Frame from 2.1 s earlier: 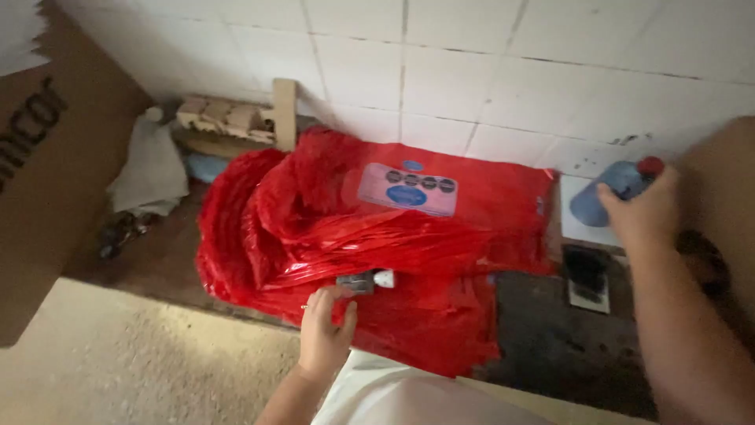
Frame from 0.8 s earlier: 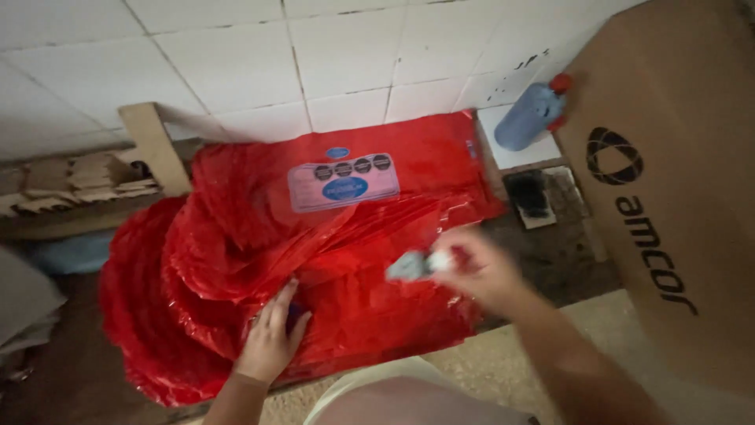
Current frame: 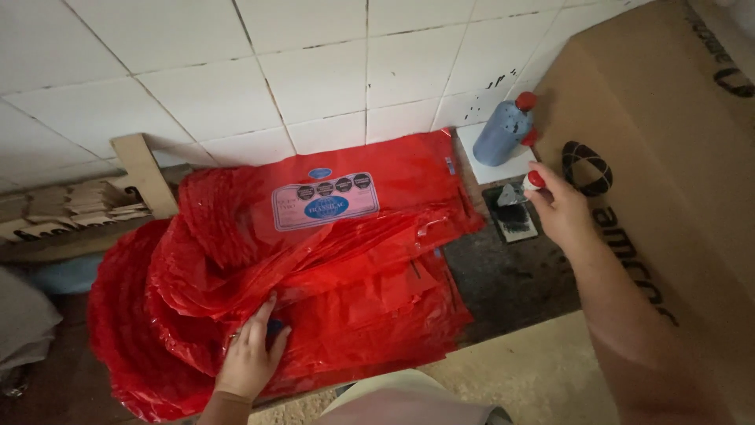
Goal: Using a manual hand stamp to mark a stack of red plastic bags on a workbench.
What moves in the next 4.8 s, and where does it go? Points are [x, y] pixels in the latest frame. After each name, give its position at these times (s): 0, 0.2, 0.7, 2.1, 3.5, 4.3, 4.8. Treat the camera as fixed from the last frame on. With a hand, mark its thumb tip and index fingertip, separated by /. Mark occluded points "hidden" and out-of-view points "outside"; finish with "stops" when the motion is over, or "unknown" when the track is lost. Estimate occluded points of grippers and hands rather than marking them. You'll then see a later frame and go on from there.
grey hand stamp with white and red handle: [521, 189] [517, 190] [520, 184] [309, 294] [303, 337] [337, 317] [290, 332]
stack of red plastic bags: [307, 333] [307, 333] [307, 333] [267, 359] [268, 362] [261, 366] [261, 374]
left hand: [287, 333]/[270, 299] [287, 333]/[270, 298] [292, 336]/[272, 300] [295, 343]/[271, 303] [281, 321]/[279, 317] [281, 342]/[282, 329] [285, 334]/[275, 322]
right hand: [529, 194]/[530, 166] [525, 196]/[526, 168] [528, 188]/[539, 160] [326, 301]/[332, 257] [312, 349]/[309, 315] [352, 322]/[364, 277] [296, 340]/[286, 315]

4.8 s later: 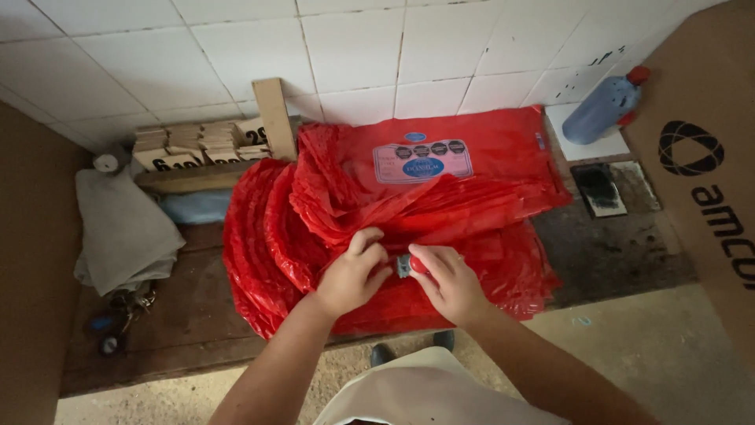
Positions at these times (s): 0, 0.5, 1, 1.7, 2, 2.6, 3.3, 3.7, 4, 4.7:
grey hand stamp with white and red handle: [410, 264] [468, 246] [448, 276] [426, 239] [438, 264] [461, 232] [417, 277] [427, 234] [433, 262] [457, 232]
left hand: [392, 273]/[384, 261] [382, 263]/[381, 231] [378, 257]/[381, 252] [383, 285]/[384, 269] [382, 269]/[382, 258] [373, 268]/[375, 257] [381, 258]/[381, 243] [386, 286]/[388, 266] [381, 262]/[378, 258] [386, 280]/[384, 269]
right hand: [413, 274]/[410, 248] [482, 255]/[494, 217] [454, 283]/[460, 247] [434, 244]/[438, 208] [444, 269]/[449, 235] [472, 238]/[480, 200] [418, 285]/[419, 259] [437, 235]/[441, 198] [439, 269]/[442, 233] [472, 231]/[481, 193]

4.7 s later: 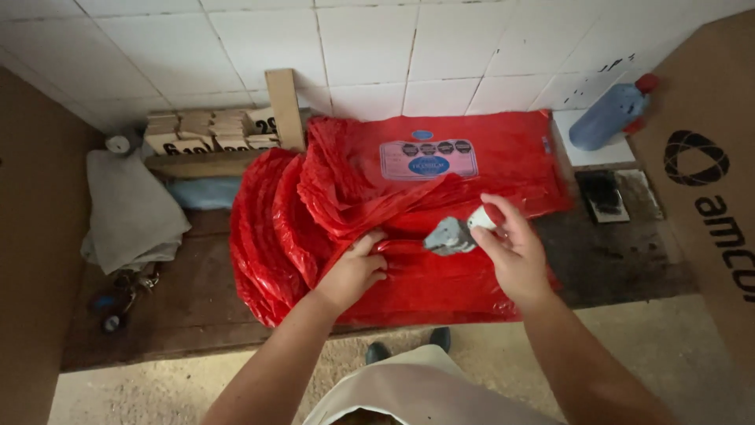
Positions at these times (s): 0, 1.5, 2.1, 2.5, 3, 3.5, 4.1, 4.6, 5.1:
grey hand stamp with white and red handle: [462, 230] [664, 175] [630, 172] [642, 180] [498, 254] [416, 253] [462, 258] [461, 240] [430, 232]
stack of red plastic bags: [399, 283] [403, 282] [412, 279] [416, 282] [411, 284] stops
left hand: [389, 275]/[387, 265] [354, 276]/[382, 274] [367, 267]/[383, 269] [383, 287]/[390, 264] [388, 266]/[386, 264] [379, 247]/[377, 246] [386, 254]/[384, 249] [387, 262]/[383, 257] [387, 264]/[387, 240]
right hand: [477, 230]/[488, 192] [677, 181]/[691, 153] [639, 179]/[643, 151] [662, 179]/[681, 154] [510, 258]/[513, 217] [419, 260]/[415, 233] [475, 241]/[464, 221] [477, 238]/[477, 199] [436, 232]/[434, 197]

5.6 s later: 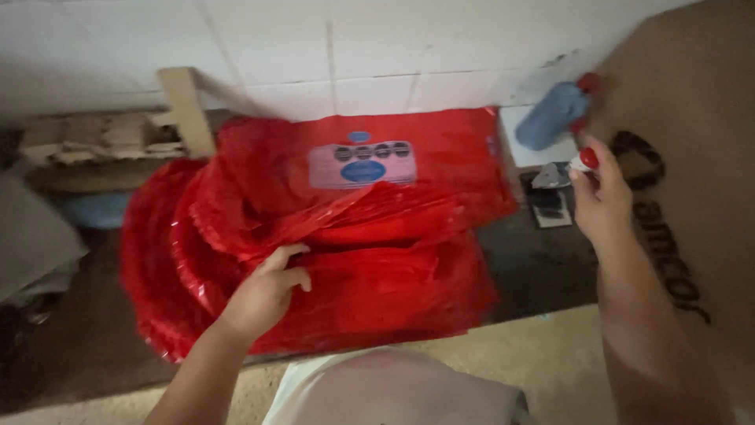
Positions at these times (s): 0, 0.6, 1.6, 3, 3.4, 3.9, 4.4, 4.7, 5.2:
grey hand stamp with white and red handle: [566, 170] [564, 172] [329, 281] [380, 246] [361, 286] [334, 257] [336, 288] [331, 263] [346, 286]
left hand: [277, 289]/[304, 292] [307, 308]/[315, 289] [302, 262]/[302, 259] [306, 309]/[308, 289] [300, 271]/[302, 263] [303, 300]/[306, 282] [296, 275]/[293, 274] [305, 296]/[307, 283] [284, 276]/[289, 275]
right hand: [576, 173]/[589, 141] [574, 172]/[580, 146] [334, 288]/[327, 262] [397, 231]/[389, 205] [370, 291]/[367, 250] [340, 258]/[337, 220] [345, 295]/[337, 267] [330, 264]/[324, 230] [354, 286]/[350, 248]

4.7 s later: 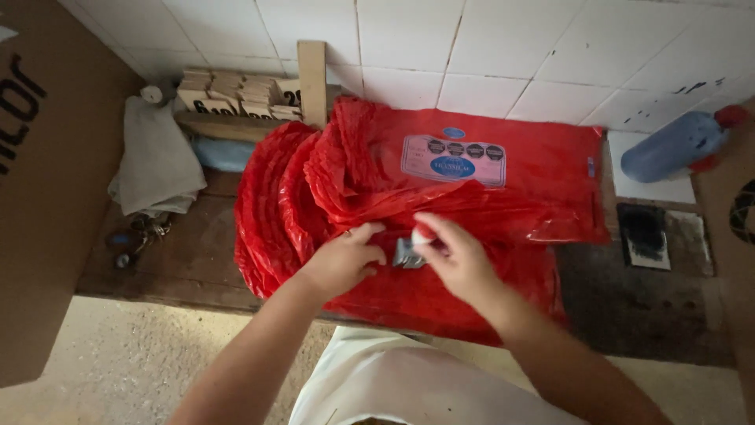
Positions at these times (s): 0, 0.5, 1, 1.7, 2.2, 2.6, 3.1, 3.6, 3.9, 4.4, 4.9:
grey hand stamp with white and red handle: [415, 247] [427, 271] [437, 228] [439, 258] [423, 244] [655, 198] [687, 216] [672, 216] [683, 204] [438, 272] [418, 242]
left hand: [377, 273]/[382, 262] [362, 251]/[366, 250] [375, 285]/[381, 262] [384, 252]/[374, 257] [380, 252]/[380, 243] [365, 258]/[385, 246] [357, 253]/[382, 234] [387, 275]/[379, 224] [369, 283]/[396, 243] [380, 243]/[378, 238] [371, 284]/[378, 262]
right hand: [414, 248]/[416, 214] [434, 273]/[439, 236] [450, 226]/[461, 191] [446, 262]/[459, 227] [421, 246]/[425, 213] [668, 206]/[703, 177] [700, 220]/[720, 193] [684, 225]/[702, 195] [698, 207]/[741, 186] [438, 282]/[444, 246] [424, 247]/[428, 211]

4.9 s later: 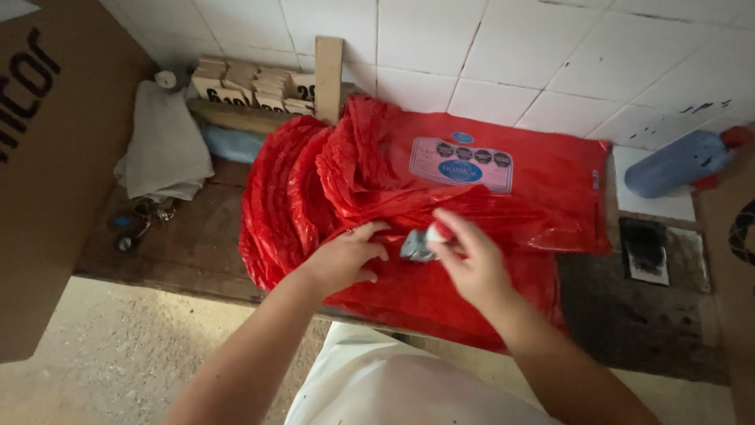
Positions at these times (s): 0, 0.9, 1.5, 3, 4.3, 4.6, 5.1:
grey hand stamp with white and red handle: [426, 241] [412, 266] [453, 261] [458, 259] [412, 267] [433, 236] [694, 227]
left hand: [375, 281]/[382, 260] [384, 244]/[384, 240] [387, 250]/[385, 244] [386, 262]/[382, 260] [382, 238]/[384, 231] [380, 287]/[385, 267] [383, 256]/[382, 253]
right hand: [431, 246]/[438, 211] [414, 275]/[415, 246] [463, 266]/[474, 228] [465, 264]/[473, 228] [409, 277]/[412, 251] [437, 233]/[443, 200] [709, 234]/[734, 207]

